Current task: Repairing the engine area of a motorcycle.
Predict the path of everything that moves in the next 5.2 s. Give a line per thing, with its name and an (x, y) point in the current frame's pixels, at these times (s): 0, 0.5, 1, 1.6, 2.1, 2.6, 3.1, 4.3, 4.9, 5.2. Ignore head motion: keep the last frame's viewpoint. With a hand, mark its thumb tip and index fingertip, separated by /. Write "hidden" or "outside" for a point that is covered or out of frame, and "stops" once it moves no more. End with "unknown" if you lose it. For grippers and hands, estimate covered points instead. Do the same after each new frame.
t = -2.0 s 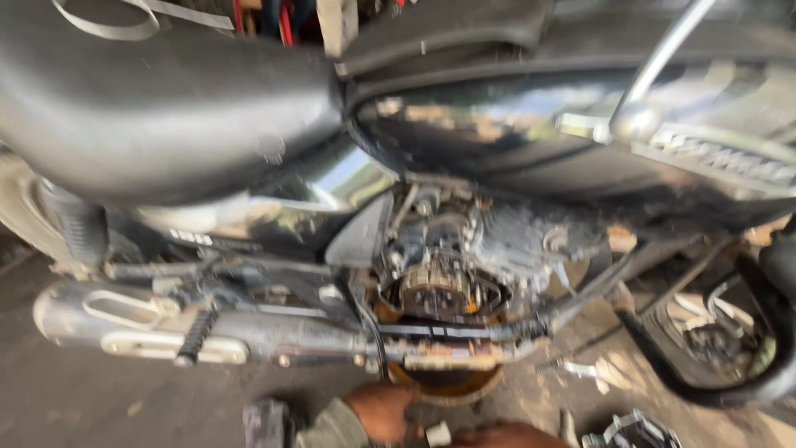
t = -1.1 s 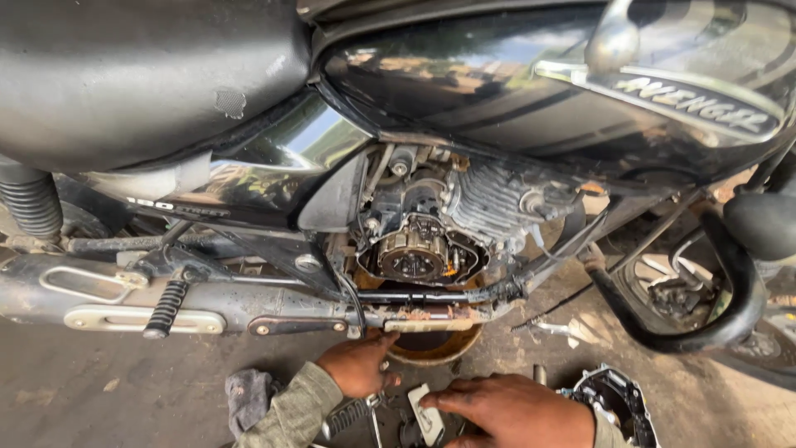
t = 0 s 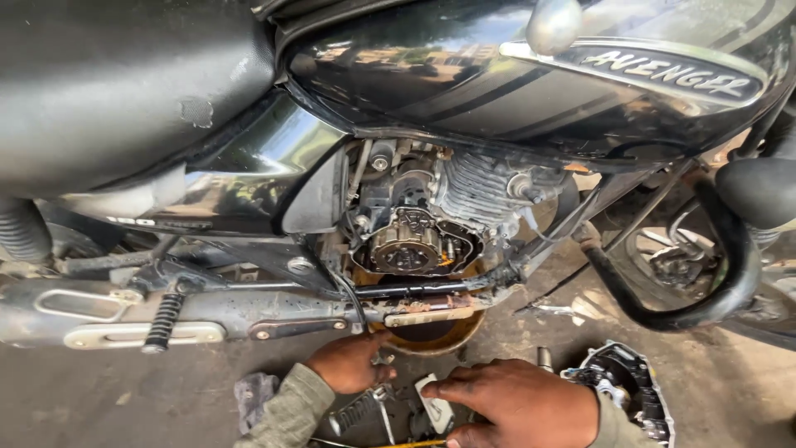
left hand: (392, 374)/(385, 331) (391, 375)/(382, 335) (388, 376)/(378, 337) (390, 364)/(383, 325) (384, 362)/(379, 323) (375, 367)/(373, 322) (372, 371)/(372, 321) (375, 360)/(374, 319) (380, 354)/(372, 320) (371, 350)/(363, 322)
right hand: (457, 447)/(428, 397) outside/(423, 398) outside/(423, 403) outside/(432, 396) outside/(436, 400) stops

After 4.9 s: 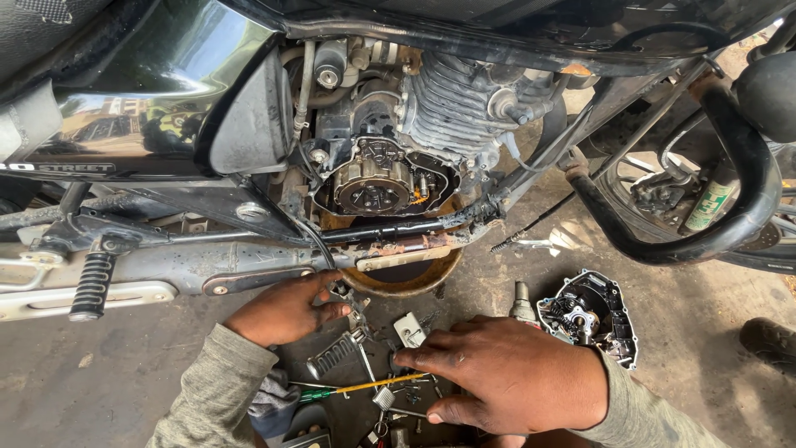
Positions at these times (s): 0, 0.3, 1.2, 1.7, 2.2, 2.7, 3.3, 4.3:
left hand: (348, 311)/(340, 275) (339, 307)/(330, 277) (323, 300)/(315, 277) stops

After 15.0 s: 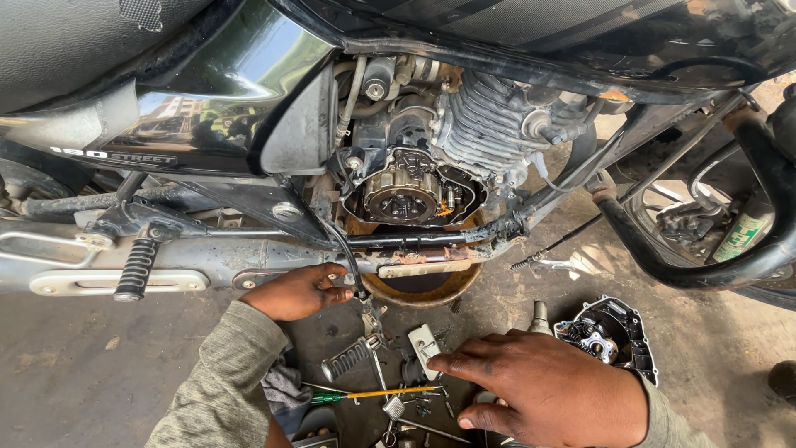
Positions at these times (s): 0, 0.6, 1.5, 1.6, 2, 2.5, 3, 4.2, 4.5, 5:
right hand: (465, 427)/(433, 368) (464, 419)/(432, 361) (456, 236)/(472, 227) (461, 232)/(474, 217) (452, 228)/(462, 197) (447, 239)/(471, 191) (451, 239)/(472, 190) (466, 233)/(472, 190) (464, 234)/(471, 190) (452, 241)/(458, 190)

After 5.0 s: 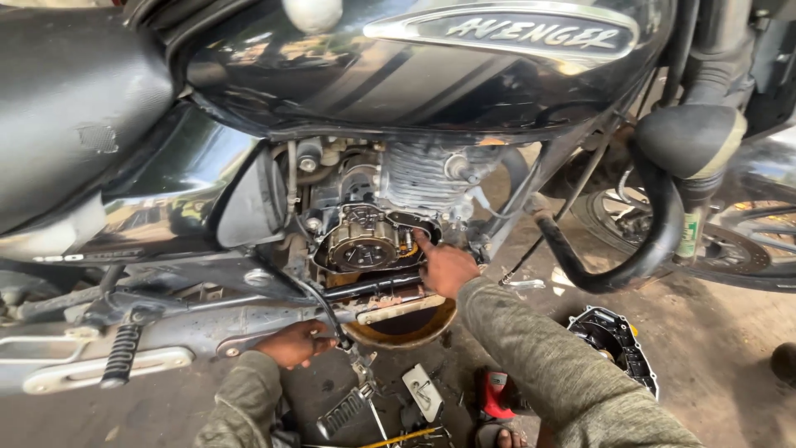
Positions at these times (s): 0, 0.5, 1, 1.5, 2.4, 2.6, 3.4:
round metal clutch assembly: (362, 249) (362, 249) (367, 236) (370, 233) (365, 233) stops
left hand: (335, 343)/(325, 332) (351, 287)/(339, 275) (374, 247)/(379, 247) (375, 240)/(378, 240) (377, 245)/(378, 241) (375, 244)/(381, 244) (390, 261)/(390, 257)
right hand: (423, 275)/(421, 228) (405, 245)/(423, 226) (408, 244)/(424, 240) (410, 245)/(425, 237) (390, 271)/(388, 275) (409, 257)/(404, 255) (411, 322)/(411, 323)

